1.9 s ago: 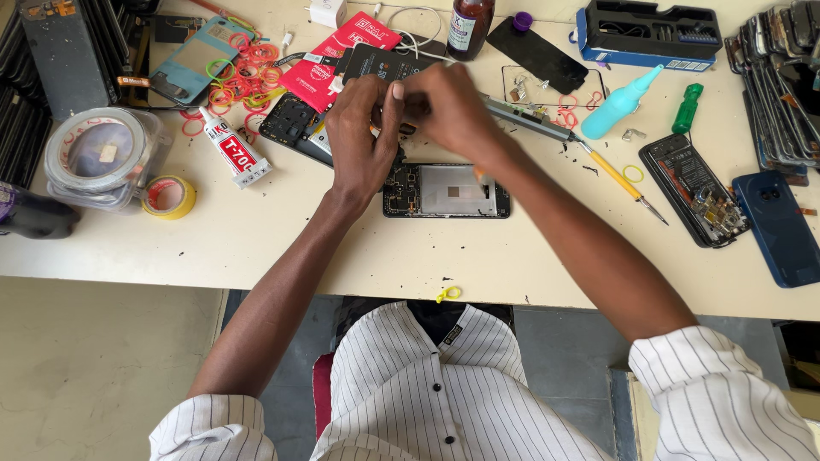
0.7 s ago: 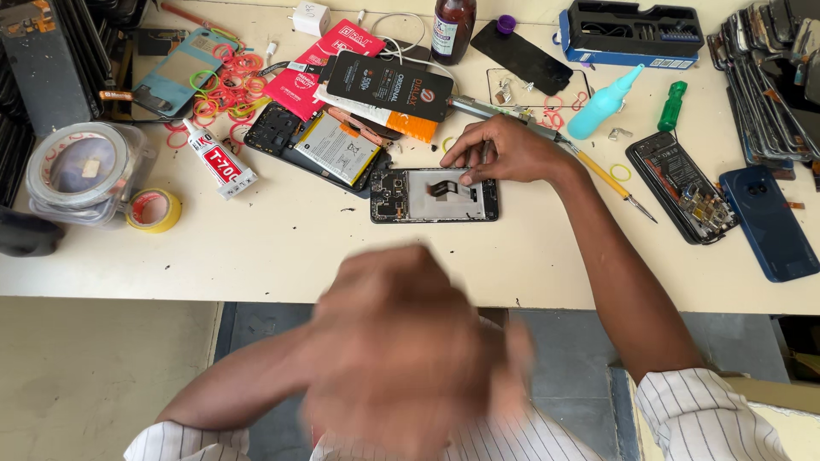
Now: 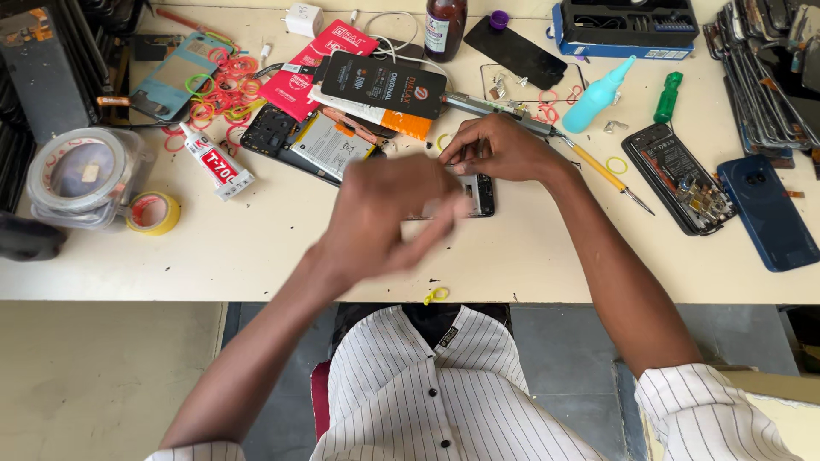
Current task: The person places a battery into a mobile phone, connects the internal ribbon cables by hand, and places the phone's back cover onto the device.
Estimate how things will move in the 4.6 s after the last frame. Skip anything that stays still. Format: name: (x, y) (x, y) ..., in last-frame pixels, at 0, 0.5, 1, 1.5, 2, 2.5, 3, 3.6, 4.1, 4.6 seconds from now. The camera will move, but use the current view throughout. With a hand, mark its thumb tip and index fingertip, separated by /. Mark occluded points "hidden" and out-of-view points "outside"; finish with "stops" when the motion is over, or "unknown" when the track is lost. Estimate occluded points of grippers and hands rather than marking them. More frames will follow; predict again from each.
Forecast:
opened phone chassis: (471, 195) (437, 192) (436, 195) (434, 197) (434, 186) (411, 120) (420, 150) (415, 156) (422, 160) (426, 160)
cracked screen with purple backing: hidden hidden (467, 227) (452, 226) (456, 225) (420, 120) (427, 150) (421, 156) (427, 160) (430, 161)
black display ribbon cable: (441, 189) (447, 186) (446, 195) (447, 197) (449, 195) (437, 193) (418, 244) (402, 245) stops
left hand: (456, 209)/(439, 211) (418, 175)/(422, 149) (413, 175)/(417, 165) (415, 170)/(415, 168) (417, 160)/(418, 152) (397, 91)/(384, 79) (390, 86)/(449, 81) (402, 89)/(444, 74) (413, 93)/(454, 83) (413, 96)/(465, 116)
right hand: (458, 176)/(444, 165) (462, 174)/(452, 162) (459, 175)/(452, 162) (467, 233)/(454, 170) (469, 228)/(460, 159) (445, 196)/(435, 109) (451, 117)/(456, 85) (460, 104)/(465, 96) (462, 116)/(470, 108) (466, 117)/(482, 108)

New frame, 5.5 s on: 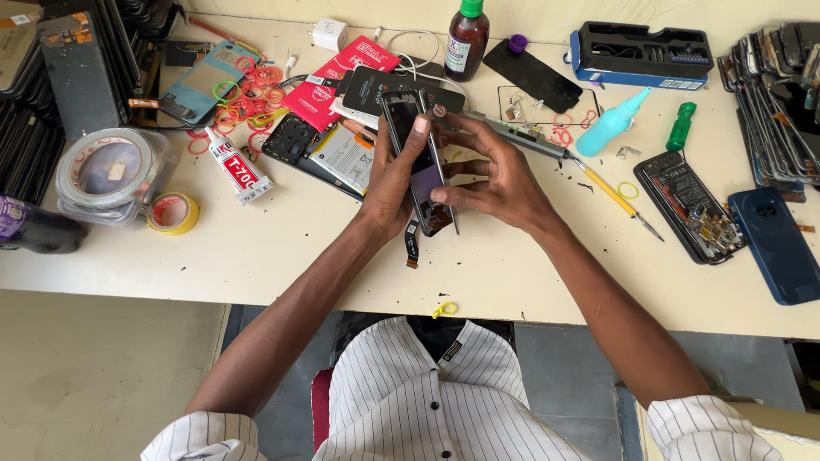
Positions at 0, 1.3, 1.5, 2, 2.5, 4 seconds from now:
cracked screen with purple backing: (438, 163) (468, 122) (451, 154) (442, 154) (449, 188) (205, 263)
black display ribbon cable: (411, 241) (413, 245) (412, 243) (416, 245) (429, 264) (411, 264)
left hand: (419, 122)/(415, 107) (355, 111)/(420, 114) (358, 110)/(423, 110) (367, 113)/(426, 118) (404, 119)/(447, 128) (364, 120)/(431, 126)
right hand: (439, 198)/(451, 116) (488, 172)/(467, 113) (483, 193)/(456, 135) (463, 187)/(455, 150) (451, 178)/(463, 185) (432, 265)/(412, 222)

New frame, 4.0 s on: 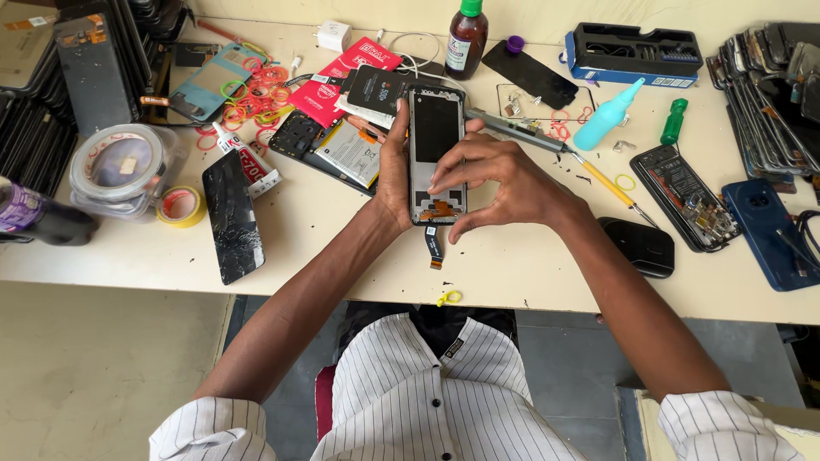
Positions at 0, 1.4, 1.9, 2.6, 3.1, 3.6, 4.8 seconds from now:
opened phone chassis: (437, 154) (467, 164) (470, 168) (497, 176) (492, 174) (481, 189) (488, 191)
black display ribbon cable: (433, 239) (483, 183) (324, 193) (241, 163) stops
black Dialax replacement screen: (384, 90) (384, 90) (384, 90) (384, 90) (384, 90) (436, 90) (549, 96)
left hand: (396, 100)/(458, 110) (427, 114)/(489, 138) (427, 126)/(489, 137) (479, 145)/(458, 129) (470, 156)/(438, 129) (416, 123)/(417, 80) (500, 137)/(542, 2)
right hand: (454, 238)/(438, 196) (489, 146)/(484, 130) (314, 157)/(306, 148) (480, 137)/(484, 91) (502, 237)/(498, 149) (503, 250)/(475, 172) (562, 132)/(596, 63)

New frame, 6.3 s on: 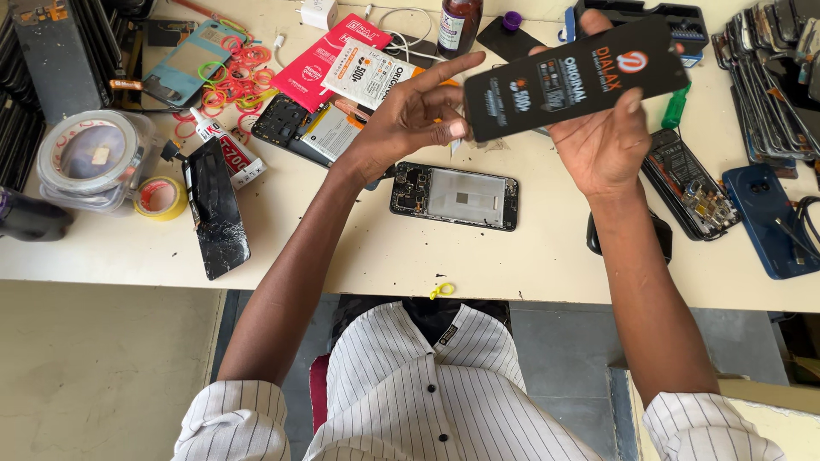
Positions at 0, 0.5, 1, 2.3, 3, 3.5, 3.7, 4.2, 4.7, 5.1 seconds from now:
black Dialax replacement screen: (574, 78) (582, 86) (567, 108) (520, 134) (498, 126) (497, 111) (502, 102) (512, 73) (481, 85) (467, 110)
white and orange Dialax card: (374, 77) (374, 77) (374, 77) (394, 84) (408, 92) (379, 91) (372, 94) (416, 134) (429, 127) (438, 149)
left hand: (468, 131)/(477, 61) (457, 164)/(475, 95) (472, 187)/(493, 132) (363, 101)/(377, 60) (410, 130)/(427, 78) (359, 102)/(388, 81) (358, 105)/(390, 81) (408, 170)/(402, 80) (411, 154)/(385, 24) (364, 124)/(358, 41)
right hand: (632, 96)/(594, 34) (648, 83)/(581, 47) (614, 111)/(561, 62) (533, 110)/(514, 97) (528, 109)/(528, 110) (540, 103)/(531, 103) (547, 98)/(536, 96) (552, 94)/(543, 93) (520, 107)/(515, 100) (498, 125)/(500, 106)

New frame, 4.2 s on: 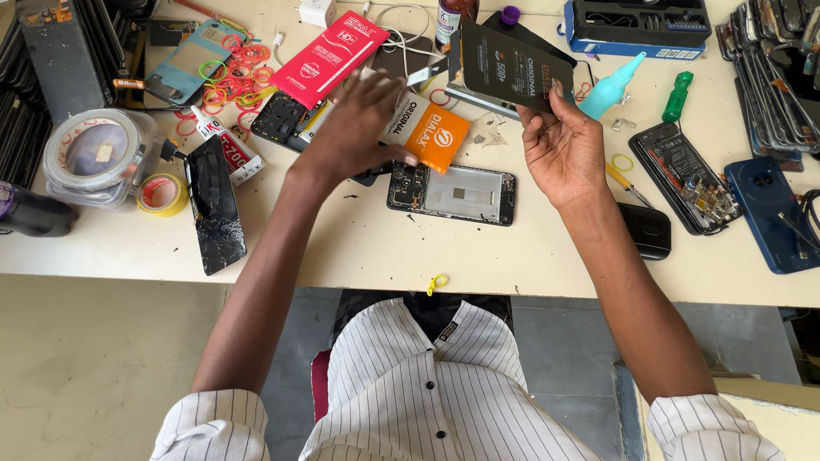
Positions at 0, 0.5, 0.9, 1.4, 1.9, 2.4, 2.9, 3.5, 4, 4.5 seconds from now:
black Dialax replacement screen: (515, 68) (484, 80) (470, 106) (446, 115) (476, 131) stops
white and orange Dialax card: (416, 127) (430, 118) (439, 142) (440, 150) (483, 167) stops
white phone battery with yellow edges: (320, 122) (320, 122) (320, 122) (355, 140) (356, 139) (356, 121) (412, 141) (453, 138) (359, 118) (351, 114)
left hand: (411, 166)/(405, 76) (414, 150)/(389, 20) (368, 121)/(362, 38) (374, 162)/(334, 74) (373, 160)/(321, 53) (373, 153)/(308, 31) (417, 181)/(376, 48) (430, 119)/(436, 117) (332, 90)/(338, 102) (308, 78)/(325, 109)
right hand: (556, 89)/(547, 89) (523, 102)/(518, 96) (501, 122)/(504, 103) (485, 135)/(509, 102) (467, 141)/(463, 127) (426, 144)/(424, 126) (410, 142)/(407, 118) (471, 134)/(461, 116) (380, 110)/(373, 97) (378, 101)/(364, 90)

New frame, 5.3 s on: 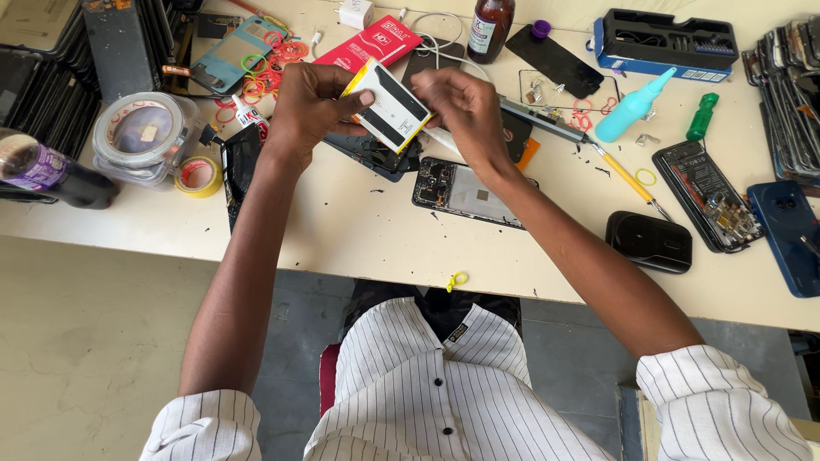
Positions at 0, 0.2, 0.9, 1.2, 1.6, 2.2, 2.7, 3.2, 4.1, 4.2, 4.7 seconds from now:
opened phone chassis: (473, 192) (473, 192) (473, 192) (473, 192) (473, 192) (492, 192) (490, 198) (487, 192) stops
white phone battery with yellow edges: (387, 106) (380, 114) (419, 108) (494, 104) (540, 132) (503, 197) (499, 202) (494, 192) stops
left hand: (372, 95)/(372, 90) (364, 100)/(362, 91) (401, 104)/(380, 77) (436, 379)/(446, 379) (453, 369)/(450, 385) (470, 193)/(477, 158) (456, 233)/(479, 169) (447, 223)/(476, 167) (450, 223)/(473, 164) (449, 223)/(470, 166) (451, 223)/(476, 178)
right hand: (424, 90)/(415, 92) (402, 107)/(405, 100) (431, 112)/(426, 97) (515, 98)/(502, 85) (562, 131)/(546, 115) (497, 230)/(502, 201) (495, 240)/(499, 186) (498, 234)/(487, 176) (518, 227)/(502, 185) stops

